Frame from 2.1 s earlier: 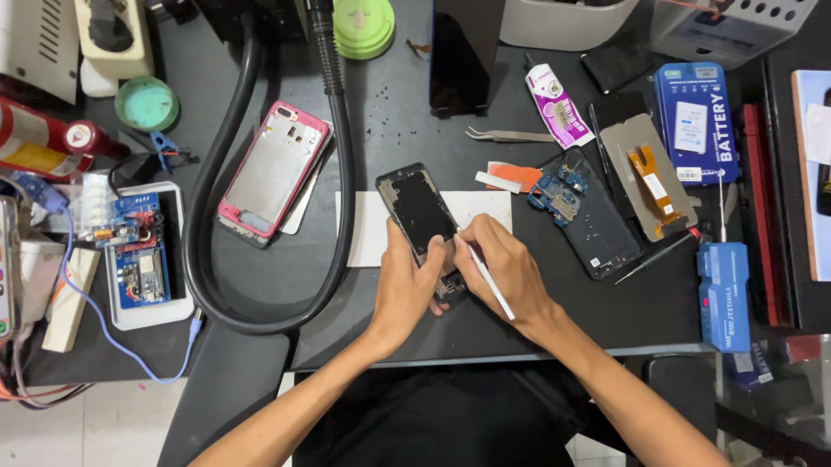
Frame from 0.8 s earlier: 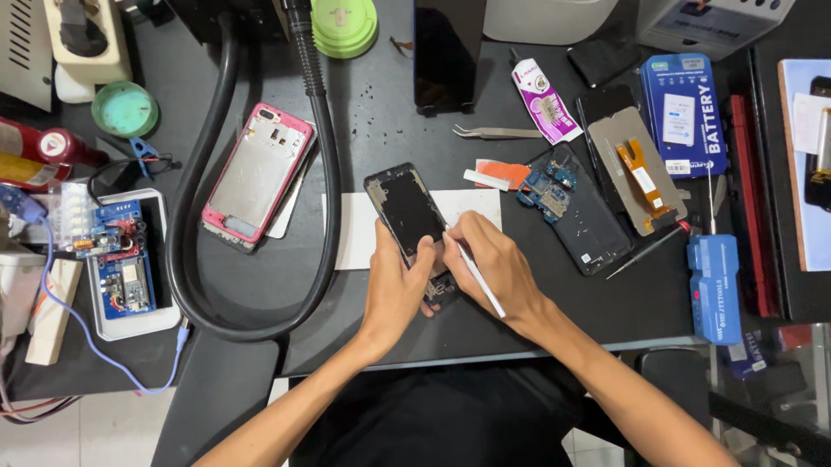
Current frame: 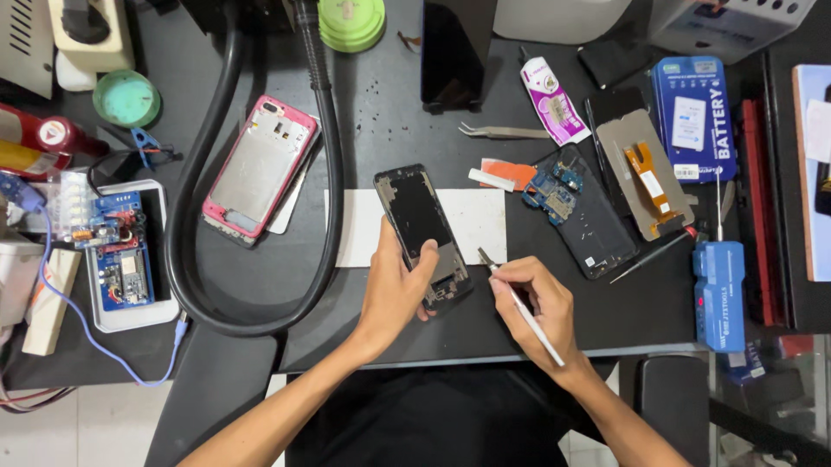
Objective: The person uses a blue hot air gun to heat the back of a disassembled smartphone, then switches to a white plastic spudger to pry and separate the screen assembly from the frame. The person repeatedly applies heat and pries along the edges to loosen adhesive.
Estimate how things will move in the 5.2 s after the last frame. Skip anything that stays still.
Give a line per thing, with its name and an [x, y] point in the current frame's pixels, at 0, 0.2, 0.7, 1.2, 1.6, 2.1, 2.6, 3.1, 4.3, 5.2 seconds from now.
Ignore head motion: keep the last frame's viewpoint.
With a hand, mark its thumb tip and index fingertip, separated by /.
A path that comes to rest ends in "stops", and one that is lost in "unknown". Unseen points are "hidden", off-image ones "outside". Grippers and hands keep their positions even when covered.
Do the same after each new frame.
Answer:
white-handled pry tool: [521, 306] [517, 320] [511, 326] [511, 326] [498, 308] [503, 316] [500, 309] [493, 303] [498, 298] [506, 327]
left hand: [434, 244]/[415, 210] [434, 244]/[415, 212] [435, 244]/[417, 214] [436, 243]/[418, 218] [436, 244]/[416, 215] [436, 242]/[416, 215] [436, 242]/[414, 219] [435, 243]/[415, 220] [401, 299]/[410, 233] [423, 296]/[447, 238]
right hand: [496, 284]/[500, 275] [489, 296]/[500, 287] [482, 301]/[494, 293] [482, 304]/[495, 295] [474, 286]/[483, 276] [478, 292]/[486, 284] [474, 284]/[484, 278] [471, 279]/[480, 275] [470, 278]/[478, 269] [477, 309]/[490, 292]

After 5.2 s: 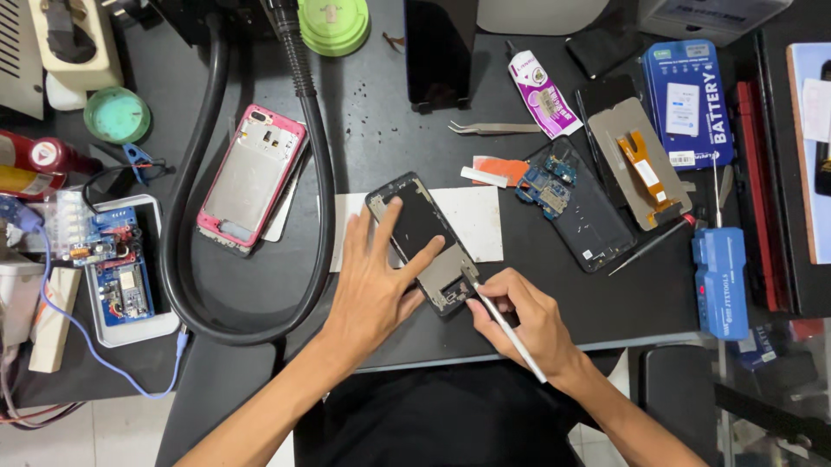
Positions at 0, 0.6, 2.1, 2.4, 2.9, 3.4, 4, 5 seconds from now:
black smartphone frame: [421, 244] [423, 246] [430, 262] stops
white-handled pry tool: [504, 324] [506, 324] [497, 306] [496, 305] [504, 312] [503, 299] [498, 298] [493, 298]
left hand: [420, 296]/[440, 237] [420, 298]/[442, 244] [424, 315]/[450, 261] [425, 315]/[451, 262] [425, 314]/[449, 261] [423, 305]/[450, 261] stops
right hand: [474, 307]/[486, 291] [481, 296]/[487, 285] [471, 281]/[480, 274] [470, 281]/[478, 274] [478, 290]/[485, 281] [475, 279]/[487, 268] [472, 275]/[484, 269] [466, 272]/[476, 265]

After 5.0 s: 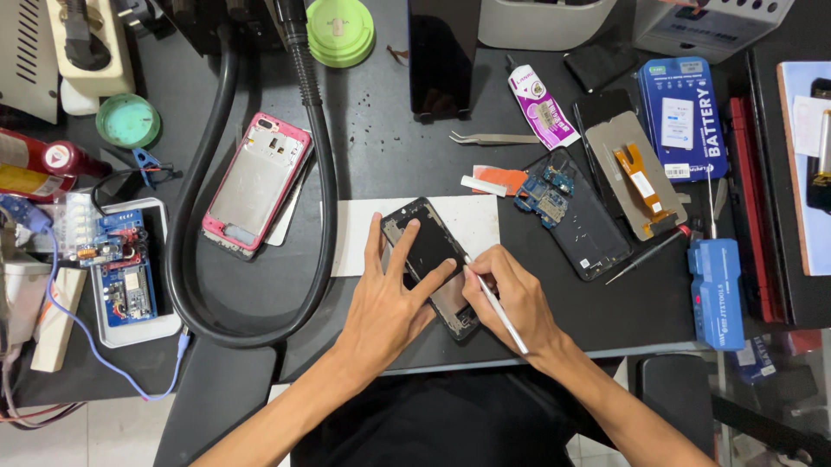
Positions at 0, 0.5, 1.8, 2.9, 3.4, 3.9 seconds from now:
white-handled pry tool: [493, 301] [512, 288] [531, 349] [486, 289] [501, 312] [498, 309]
right hand: [467, 276]/[476, 269] [488, 263]/[495, 256] [500, 321]/[511, 315] [458, 266]/[466, 257] [473, 288]/[480, 279] [472, 286]/[477, 277]

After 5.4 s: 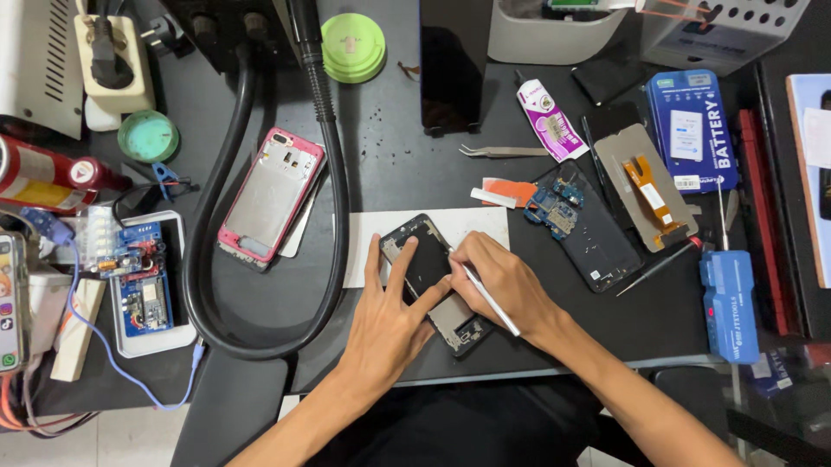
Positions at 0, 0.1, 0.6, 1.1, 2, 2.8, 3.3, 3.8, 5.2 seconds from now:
white-handled pry tool: [486, 293] [486, 296] [491, 300] [480, 284] [484, 289] [483, 286] [503, 308] [500, 305] [489, 302]
right hand: [455, 270]/[463, 261] [456, 273]/[464, 264] [462, 276]/[469, 268] [455, 263]/[462, 256] [455, 268]/[464, 258] [451, 263]/[459, 254] [472, 289]/[478, 282] [470, 287]/[478, 278] [458, 277]/[468, 272]

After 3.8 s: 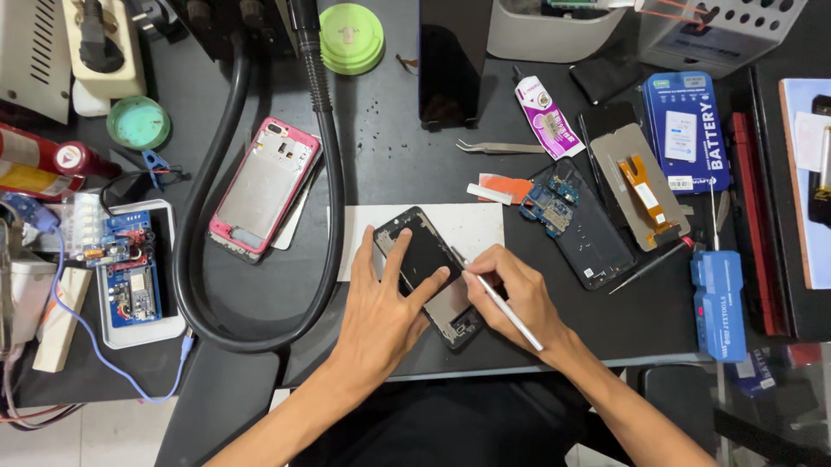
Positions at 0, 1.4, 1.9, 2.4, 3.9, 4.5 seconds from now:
right hand: [467, 279]/[475, 271] [455, 270]/[465, 265] [454, 263]/[463, 257] [455, 269]/[466, 264] stops

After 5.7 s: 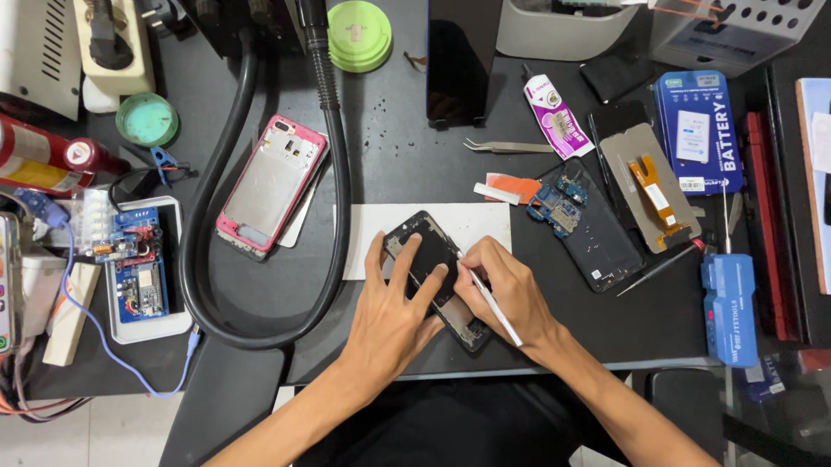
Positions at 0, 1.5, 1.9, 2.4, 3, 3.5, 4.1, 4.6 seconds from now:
black smartphone frame: [436, 280] [438, 284] [438, 284] [438, 285] [440, 287] [443, 296] stops
white-handled pry tool: [487, 296] [489, 294] [487, 295] [488, 295] [484, 295] [495, 307] stops
left hand: [432, 325]/[442, 267] [434, 328]/[442, 269] [434, 327]/[442, 268] [434, 329]/[443, 270] [435, 331]/[444, 270] [438, 341]/[448, 281] stops
right hand: [462, 273]/[470, 264] [464, 272]/[471, 265] [461, 274]/[470, 265] [460, 274]/[470, 267] [457, 271]/[467, 264] [464, 284]/[477, 279] [462, 284]/[475, 280] [465, 291]/[473, 285]

